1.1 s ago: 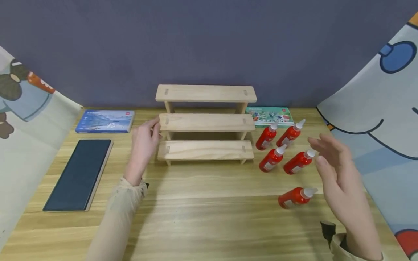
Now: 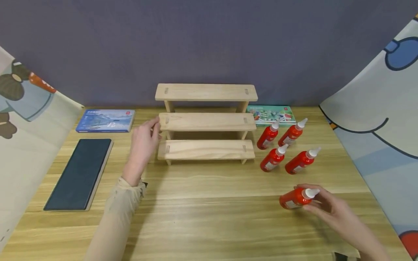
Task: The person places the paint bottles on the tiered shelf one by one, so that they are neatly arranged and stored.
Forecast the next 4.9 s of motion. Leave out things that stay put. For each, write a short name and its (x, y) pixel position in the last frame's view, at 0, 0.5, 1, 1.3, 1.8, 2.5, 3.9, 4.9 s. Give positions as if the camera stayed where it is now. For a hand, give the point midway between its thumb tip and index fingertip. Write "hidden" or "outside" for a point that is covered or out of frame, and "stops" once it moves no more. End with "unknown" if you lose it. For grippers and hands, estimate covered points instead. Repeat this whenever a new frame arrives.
red paint bottle with white nozzle: (297, 198) (296, 199) (293, 196) (290, 192) (282, 181) (271, 162) (259, 133) (254, 114)
right hand: (303, 198) (301, 197) (299, 197) (296, 192) (289, 181) (277, 162) (264, 130) (259, 107)

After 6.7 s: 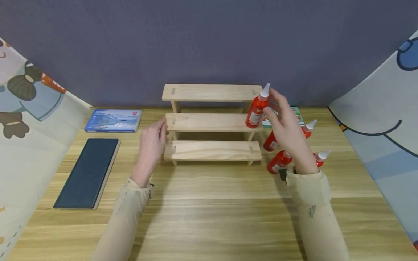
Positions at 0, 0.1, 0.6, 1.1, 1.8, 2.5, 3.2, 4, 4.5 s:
right hand: (270, 98) (271, 99) (284, 110) (290, 130) (293, 146) (292, 154) (285, 158) stops

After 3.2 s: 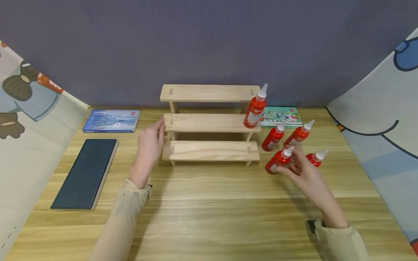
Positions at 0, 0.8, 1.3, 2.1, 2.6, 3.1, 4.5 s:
red paint bottle with white nozzle: (278, 161) (278, 161) (278, 161) (278, 162) (277, 160) (275, 156) (268, 145)
right hand: (283, 158) (280, 161) (282, 159) (283, 160) (282, 160) (280, 156) (273, 144)

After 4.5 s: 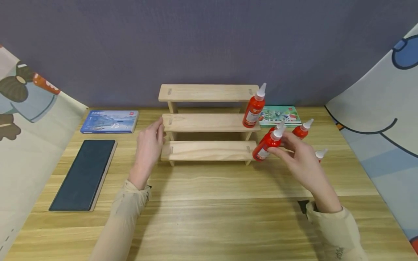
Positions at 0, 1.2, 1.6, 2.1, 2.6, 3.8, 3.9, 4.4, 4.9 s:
red paint bottle with white nozzle: (268, 144) (249, 129) (244, 127) (238, 125) (230, 122) (214, 111) stops
right hand: (272, 143) (252, 125) (247, 123) (241, 120) (232, 115) (214, 104) (214, 104) (213, 103) (222, 107)

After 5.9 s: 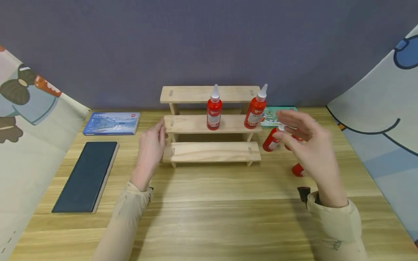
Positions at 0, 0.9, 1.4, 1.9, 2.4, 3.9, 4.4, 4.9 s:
red paint bottle with white nozzle: (300, 169) (300, 169) (300, 169) (309, 165) (309, 165) (306, 160) (301, 158) (294, 156)
right hand: (279, 123) (317, 140) (320, 149) (314, 159) (313, 161) (311, 158) (306, 156) (297, 153)

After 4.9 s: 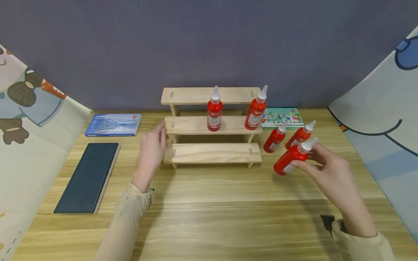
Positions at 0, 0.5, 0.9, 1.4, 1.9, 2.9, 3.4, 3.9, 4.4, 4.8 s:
red paint bottle with white nozzle: (293, 158) (279, 152) (268, 148) (256, 146) (244, 143) (212, 136) (196, 131) (183, 126) (177, 119) (174, 115)
right hand: (298, 154) (284, 148) (272, 145) (260, 143) (247, 140) (211, 133) (194, 127) (180, 122) (173, 113) (171, 109)

